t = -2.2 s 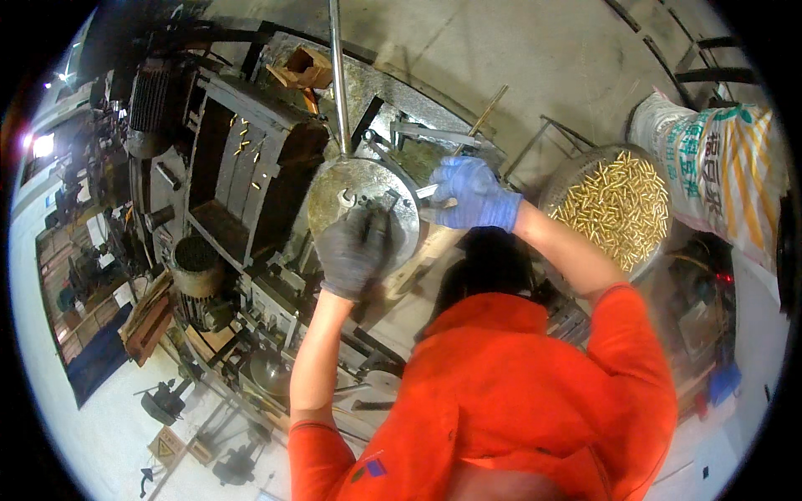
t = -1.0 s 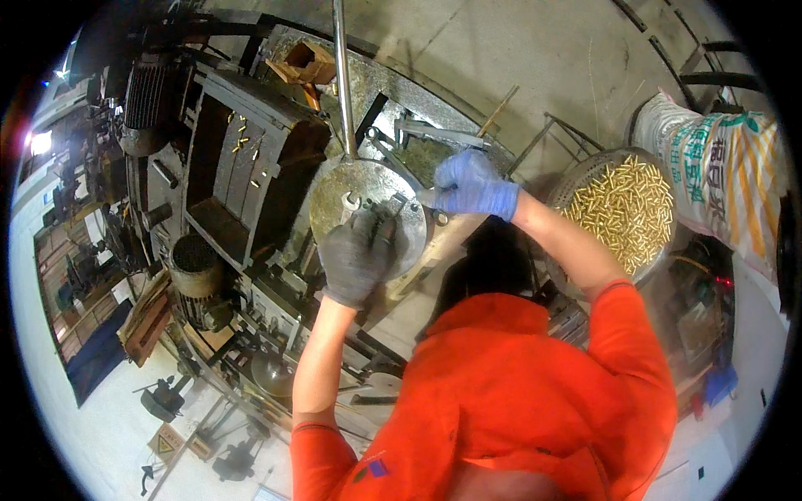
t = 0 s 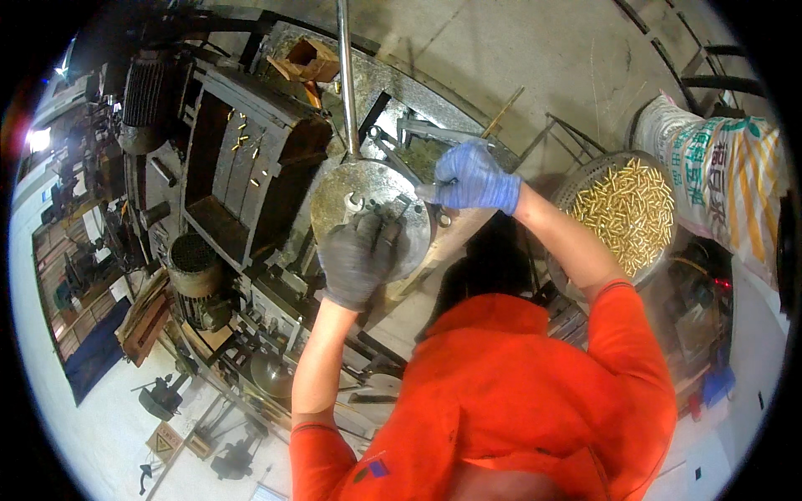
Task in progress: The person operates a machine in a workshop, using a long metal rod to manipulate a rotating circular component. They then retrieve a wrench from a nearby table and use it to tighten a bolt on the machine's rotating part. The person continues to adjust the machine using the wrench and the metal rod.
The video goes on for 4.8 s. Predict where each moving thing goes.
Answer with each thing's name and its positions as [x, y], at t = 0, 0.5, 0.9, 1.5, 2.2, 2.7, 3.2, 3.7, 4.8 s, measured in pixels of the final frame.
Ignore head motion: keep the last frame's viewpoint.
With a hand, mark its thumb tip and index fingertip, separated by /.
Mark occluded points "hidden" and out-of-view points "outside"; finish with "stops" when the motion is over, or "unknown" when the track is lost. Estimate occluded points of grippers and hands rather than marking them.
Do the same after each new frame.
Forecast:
silver open-end wrench: [351, 214] [349, 214] [349, 215] [349, 215] hidden hidden [342, 220] [344, 228] [396, 271]
left hand: [394, 226]/[386, 216] [394, 226]/[383, 217] [393, 225]/[387, 222] [392, 224]/[383, 225] [384, 234]/[397, 213] [378, 231]/[384, 216] [345, 243]/[336, 232] [336, 253]/[326, 231] [401, 288]/[418, 285]

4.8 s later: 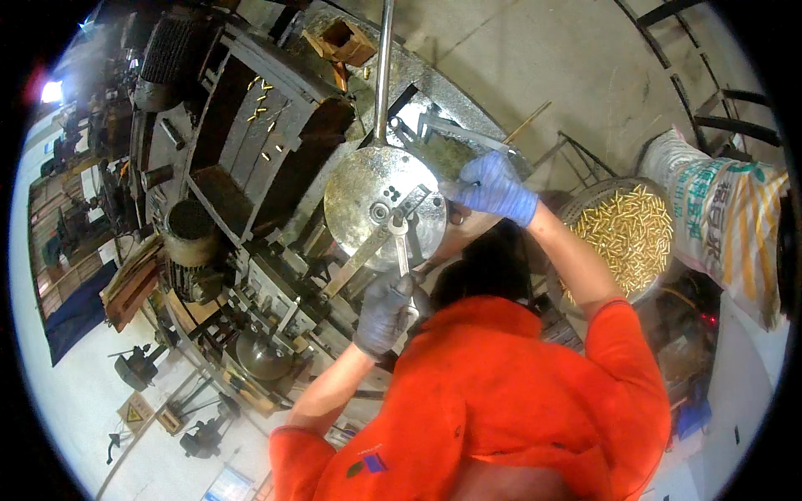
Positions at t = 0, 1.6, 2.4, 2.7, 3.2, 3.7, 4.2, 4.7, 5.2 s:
silver open-end wrench: [403, 261] [393, 253] [361, 209] [367, 198] [388, 183] [406, 186] [404, 113] [404, 249] [417, 246]
left hand: [407, 278]/[423, 278] [396, 266]/[409, 266] [331, 213]/[340, 206] [331, 189]/[346, 187] [361, 168]/[364, 159] [402, 158]/[416, 156] [377, 110]/[378, 99] [404, 272]/[411, 267] [420, 267]/[430, 264]
right hand: [443, 190]/[473, 195] [449, 195]/[464, 199] [452, 204]/[472, 200] [451, 206]/[469, 199] [447, 207]/[469, 202] [441, 211]/[471, 204] [445, 199]/[463, 189] [448, 192]/[472, 183] [449, 189]/[473, 182]

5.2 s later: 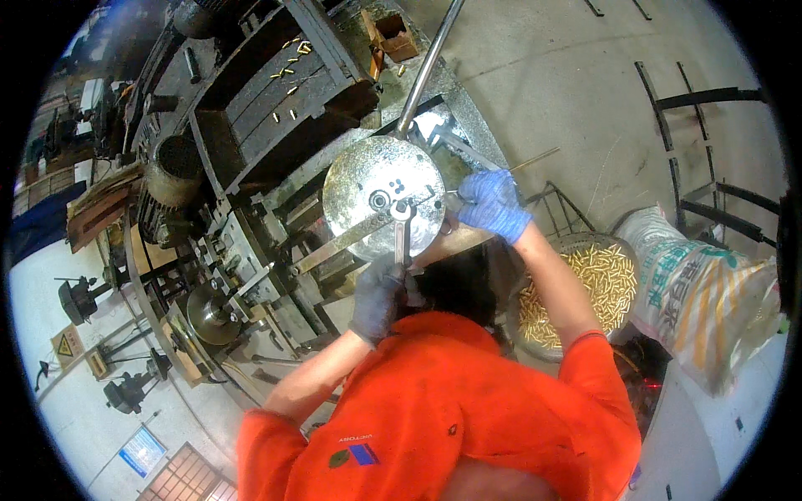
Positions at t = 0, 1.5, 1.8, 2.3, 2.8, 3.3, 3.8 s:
silver open-end wrench: [402, 245] [362, 198] [374, 182] [401, 176] [405, 156] [366, 239] [389, 242]
left hand: [400, 265]/[409, 265] [331, 193]/[343, 189] [339, 158]/[351, 168] [394, 143]/[397, 146] [395, 133]/[404, 127] [351, 256]/[358, 257] [384, 256]/[394, 264]
right hand: [447, 200]/[470, 201] [448, 216]/[464, 215] [445, 218]/[463, 216] [446, 219]/[462, 212] [445, 206]/[462, 200] [452, 201]/[469, 196] [453, 195]/[472, 198]

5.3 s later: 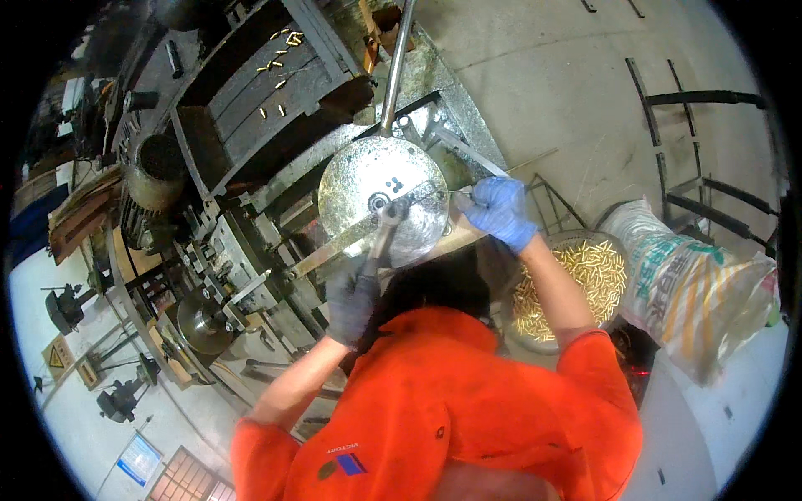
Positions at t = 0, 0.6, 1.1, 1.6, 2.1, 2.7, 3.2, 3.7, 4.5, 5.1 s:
silver open-end wrench: [380, 244] [380, 240] [367, 230] [370, 230] [380, 234] [377, 233] [375, 232] [376, 231] [363, 218] [359, 214]
left hand: [370, 261]/[378, 267] [376, 254]/[385, 261] [362, 242]/[364, 236] [368, 243]/[366, 257] [376, 244]/[383, 254] [372, 244]/[375, 255] [374, 240]/[370, 257] [370, 244]/[370, 257] [352, 222]/[347, 230] [347, 222]/[347, 223]

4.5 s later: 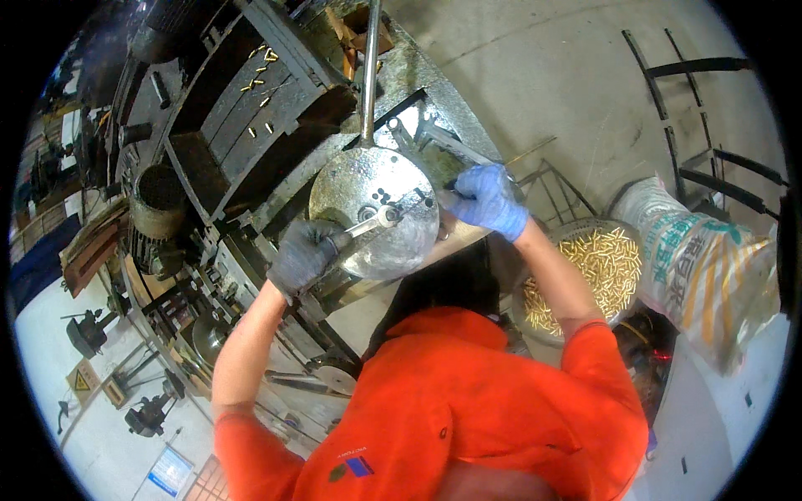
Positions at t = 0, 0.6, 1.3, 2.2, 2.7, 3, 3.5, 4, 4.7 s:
silver open-end wrench: [356, 230] [352, 226] [360, 197] hidden hidden hidden [318, 340] [308, 379] [299, 372]
steel open-end wrench: [451, 190] [450, 197] [444, 197] [436, 195] [432, 194] [438, 191] [448, 187] [491, 150] [400, 179]
left hand: [345, 235]/[342, 244] [341, 236]/[342, 236] [329, 185]/[338, 184] [460, 205]/[459, 202] [468, 260]/[467, 249] [496, 236]/[488, 231] [294, 349]/[284, 341] [296, 384]/[288, 381] [288, 376]/[288, 375]
right hand: [443, 196]/[470, 198] [442, 205]/[470, 205] [441, 207]/[467, 202] [455, 205]/[444, 192] [445, 201]/[447, 197] [445, 202]/[451, 196] [442, 198]/[467, 196] [502, 170]/[482, 170] [414, 176]/[398, 176]

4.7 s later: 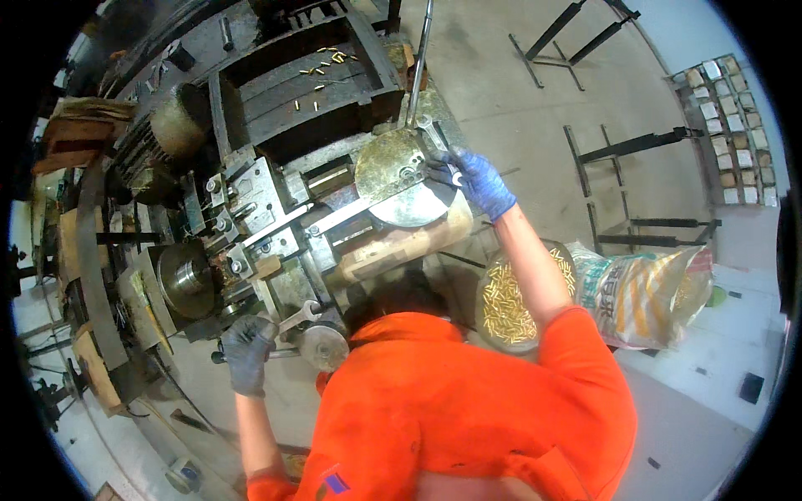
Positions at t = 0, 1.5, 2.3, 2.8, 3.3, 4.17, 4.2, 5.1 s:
silver open-end wrench: [286, 324] [299, 312] [349, 240] [374, 217] [386, 193] [385, 193] [386, 193] [380, 186]
steel open-end wrench: [442, 150] [428, 144] [430, 144] [434, 142] [474, 199] [457, 180] stops
left hand: [273, 326]/[268, 330] [284, 314]/[278, 318] [348, 250]/[342, 253] [364, 215]/[359, 218] [373, 185]/[367, 185] [373, 192]/[366, 195] [373, 192]/[366, 196] [369, 181]/[364, 181]
right hand: [457, 147]/[438, 151] [432, 142]/[428, 156] [437, 141]/[431, 157] [440, 139]/[428, 153] [492, 190]/[480, 211] [458, 173]/[445, 156] [458, 173]/[445, 156] [456, 173]/[456, 190]

